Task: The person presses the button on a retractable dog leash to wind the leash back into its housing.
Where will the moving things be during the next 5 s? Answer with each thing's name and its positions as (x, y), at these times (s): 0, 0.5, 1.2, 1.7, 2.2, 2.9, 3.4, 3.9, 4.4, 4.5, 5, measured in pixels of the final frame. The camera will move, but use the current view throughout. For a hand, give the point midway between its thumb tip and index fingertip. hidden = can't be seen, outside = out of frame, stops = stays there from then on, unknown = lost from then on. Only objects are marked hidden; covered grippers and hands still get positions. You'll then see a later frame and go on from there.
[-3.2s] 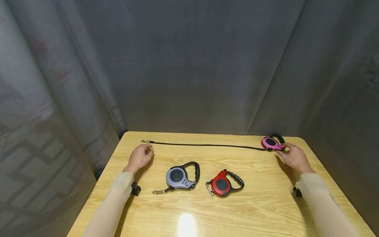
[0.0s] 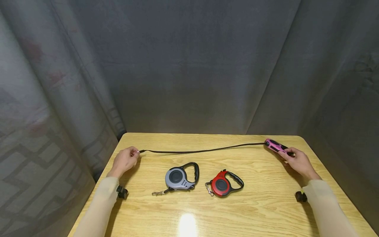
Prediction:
pink retractable dog leash: (275, 145) (279, 146) (280, 150) (278, 151) (277, 150) (281, 152) (281, 153) (275, 153) stops
left hand: (138, 153) (137, 154) (134, 153) (131, 150) (131, 150) (131, 152) (134, 152) (138, 152) (136, 153) stops
right hand: (286, 153) (290, 154) (292, 157) (289, 157) (290, 157) (293, 158) (291, 159) (287, 158) stops

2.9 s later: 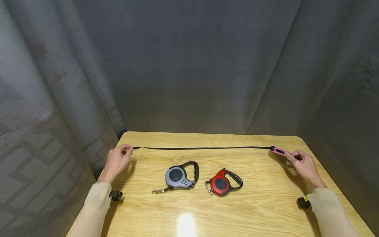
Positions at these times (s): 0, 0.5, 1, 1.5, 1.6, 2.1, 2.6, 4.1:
pink retractable dog leash: (280, 152) (280, 152) (274, 152) (273, 152) (273, 152) (273, 152) (271, 152) (264, 152)
right hand: (292, 158) (290, 159) (286, 158) (286, 158) (286, 158) (286, 158) (284, 158) (277, 158)

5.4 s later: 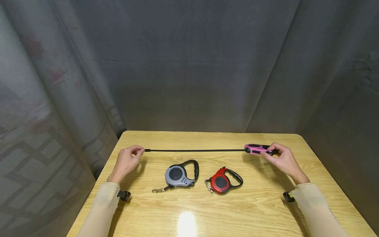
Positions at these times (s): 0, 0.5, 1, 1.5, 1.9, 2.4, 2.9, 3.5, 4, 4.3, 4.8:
pink retractable dog leash: (256, 149) (255, 150) (253, 150) (250, 150) (248, 150) (245, 150) (244, 150) (240, 150) (238, 150) (236, 149) (232, 150)
left hand: (145, 151) (146, 151) (147, 152) (148, 152) (149, 152) (150, 152) (150, 152) (152, 152) (153, 152) stops
right hand: (269, 155) (267, 156) (265, 157) (262, 156) (260, 156) (257, 156) (256, 156) (252, 155) (250, 155) (248, 155) (244, 155)

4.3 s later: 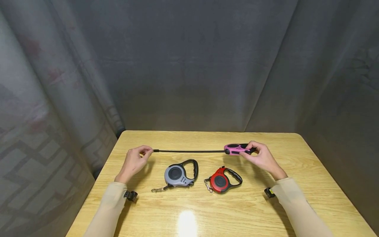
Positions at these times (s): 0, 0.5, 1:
right hand: (247, 154) (243, 155) (239, 155)

